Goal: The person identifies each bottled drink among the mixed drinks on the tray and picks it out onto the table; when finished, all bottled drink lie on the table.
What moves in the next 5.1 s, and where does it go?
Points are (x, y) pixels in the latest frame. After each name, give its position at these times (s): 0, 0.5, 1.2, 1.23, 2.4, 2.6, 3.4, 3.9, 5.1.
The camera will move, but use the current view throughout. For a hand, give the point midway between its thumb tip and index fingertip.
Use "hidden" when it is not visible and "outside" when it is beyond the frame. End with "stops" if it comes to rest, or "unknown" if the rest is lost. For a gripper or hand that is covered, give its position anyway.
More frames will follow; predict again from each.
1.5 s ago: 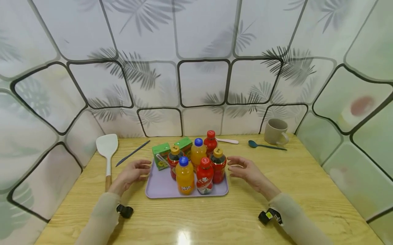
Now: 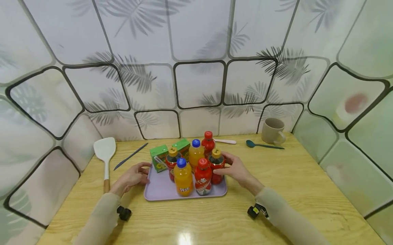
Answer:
iced tea bottle with yellow cap and red label: (217, 168) (222, 163) (237, 157) (238, 157) (264, 153) (267, 153) (277, 151) (280, 149) (284, 148)
right hand: (214, 161) (222, 156) (239, 149) (240, 149) (268, 146) (270, 146) (279, 144) (282, 140) (288, 140)

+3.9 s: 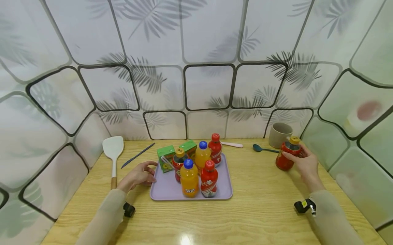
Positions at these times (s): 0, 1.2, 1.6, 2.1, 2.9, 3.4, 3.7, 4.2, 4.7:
right hand: (291, 145) (296, 146) (295, 146) (297, 146) (287, 148) (258, 154) (243, 156) (230, 159) (223, 150)

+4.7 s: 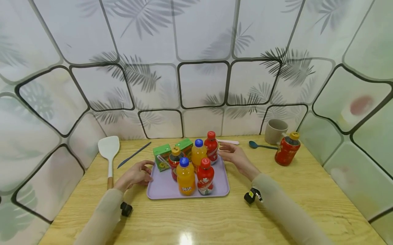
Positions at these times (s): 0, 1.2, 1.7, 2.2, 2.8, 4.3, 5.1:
red and white bottle with red cap: (211, 148) (212, 148) (216, 148) (225, 150) (238, 154) (270, 154) (279, 158)
right hand: (219, 148) (212, 144) (216, 143) (225, 144) (239, 148) (274, 148) (281, 152)

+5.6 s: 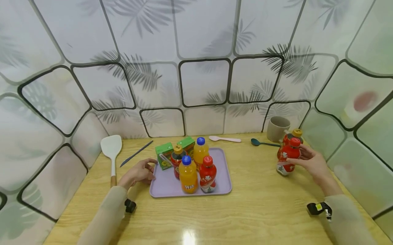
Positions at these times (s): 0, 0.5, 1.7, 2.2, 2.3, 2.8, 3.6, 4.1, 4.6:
red and white bottle with red cap: (289, 157) (295, 159) (303, 158) stops
right hand: (291, 150) (299, 152) (306, 152) (304, 151) (304, 151) (304, 150) (315, 148) (311, 147) (295, 148)

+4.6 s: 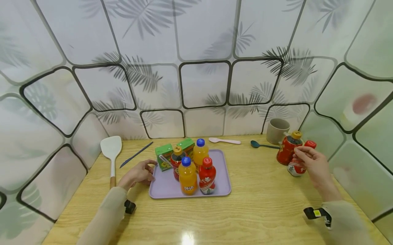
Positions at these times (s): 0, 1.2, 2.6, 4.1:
right hand: (294, 150) (243, 159) (214, 171) (208, 169)

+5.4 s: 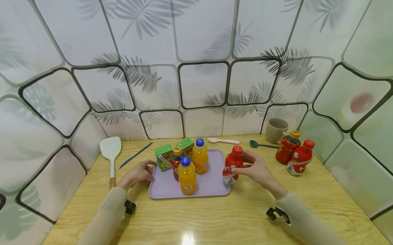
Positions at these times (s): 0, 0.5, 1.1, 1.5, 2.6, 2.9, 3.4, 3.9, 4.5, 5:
red and white bottle with red cap: (233, 165) (250, 165) (266, 165) (279, 166) (305, 172) (308, 173) (316, 173) stops
right hand: (233, 159) (252, 158) (270, 156) (283, 158) (311, 164) (313, 164) (319, 164) (319, 165) (319, 164) (320, 162)

